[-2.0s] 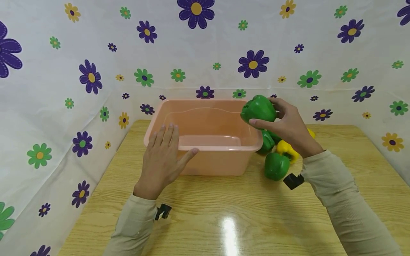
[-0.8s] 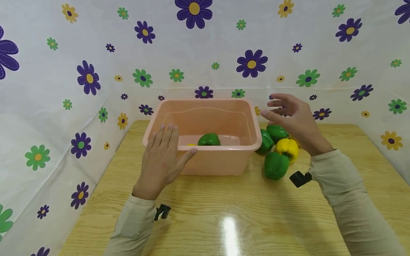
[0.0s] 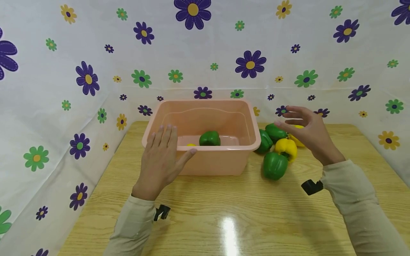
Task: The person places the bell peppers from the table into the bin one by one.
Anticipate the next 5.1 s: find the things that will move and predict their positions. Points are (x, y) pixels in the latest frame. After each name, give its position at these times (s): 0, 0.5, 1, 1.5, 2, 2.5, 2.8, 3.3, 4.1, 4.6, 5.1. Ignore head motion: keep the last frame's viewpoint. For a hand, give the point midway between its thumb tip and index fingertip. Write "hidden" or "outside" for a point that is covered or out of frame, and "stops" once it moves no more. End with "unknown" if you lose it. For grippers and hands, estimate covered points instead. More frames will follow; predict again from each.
right hand: (271, 116) (272, 124) (271, 133) (269, 140) (268, 143) (267, 147) (266, 150) (265, 151) (262, 156) (262, 159) (261, 161)

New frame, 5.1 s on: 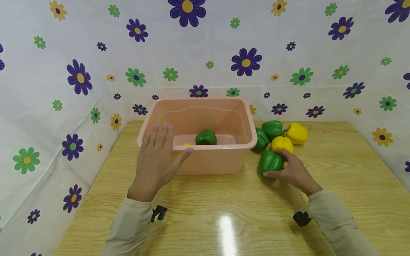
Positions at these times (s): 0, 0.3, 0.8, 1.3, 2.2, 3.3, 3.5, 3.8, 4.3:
green bell pepper: (271, 164) (271, 164) (271, 164) (271, 164) (272, 161) (277, 143) (278, 138) (279, 129) (277, 120)
right hand: (258, 159) (258, 160) (258, 160) (258, 160) (259, 157) (264, 141) (264, 137) (266, 128) (265, 118)

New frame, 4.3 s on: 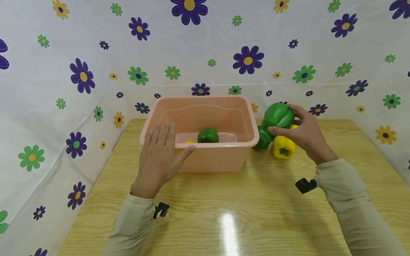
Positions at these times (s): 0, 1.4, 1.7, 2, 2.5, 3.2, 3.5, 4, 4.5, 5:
green bell pepper: (279, 118) (263, 108) (261, 108) (260, 108) (258, 109) (257, 109) (256, 110) (245, 116) (225, 128) (205, 139)
right hand: (267, 116) (251, 109) (249, 109) (248, 109) (248, 109) (247, 110) (246, 110) (246, 110) (250, 108) (258, 108)

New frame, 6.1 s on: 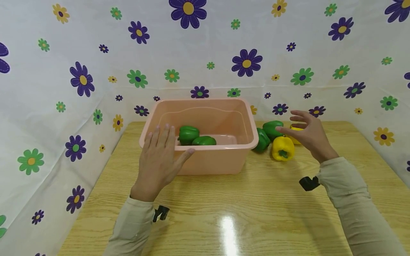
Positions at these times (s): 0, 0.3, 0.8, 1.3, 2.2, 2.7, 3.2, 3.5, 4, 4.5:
yellow bell pepper: (283, 149) (283, 149) (283, 149) (283, 149) (282, 148) (282, 148) (283, 149) (284, 148) (286, 143) (285, 139)
right hand: (274, 119) (276, 124) (277, 133) (274, 138) (272, 140) (271, 140) (272, 140) (273, 140) (274, 136) (274, 131)

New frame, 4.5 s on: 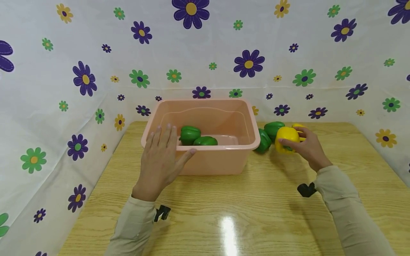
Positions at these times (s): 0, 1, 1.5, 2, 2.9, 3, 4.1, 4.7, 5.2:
yellow bell pepper: (287, 140) (283, 128) (280, 123) (276, 117) (266, 111) (265, 111) (257, 112) (254, 112) (254, 113)
right hand: (276, 132) (273, 121) (270, 116) (266, 110) (257, 105) (256, 105) (249, 106) (247, 107) (246, 108)

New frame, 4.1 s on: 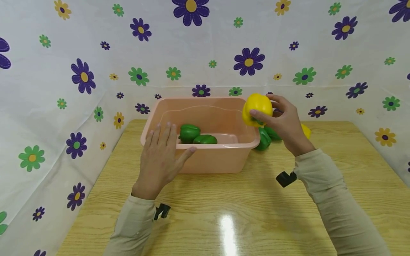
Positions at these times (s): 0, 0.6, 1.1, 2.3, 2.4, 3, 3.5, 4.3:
yellow bell pepper: (257, 110) (254, 111) (254, 112) (253, 112) (253, 112) (232, 143) hidden hidden
right hand: (249, 104) (247, 105) (246, 106) (245, 107) (245, 107) (247, 105) (251, 104) (260, 105)

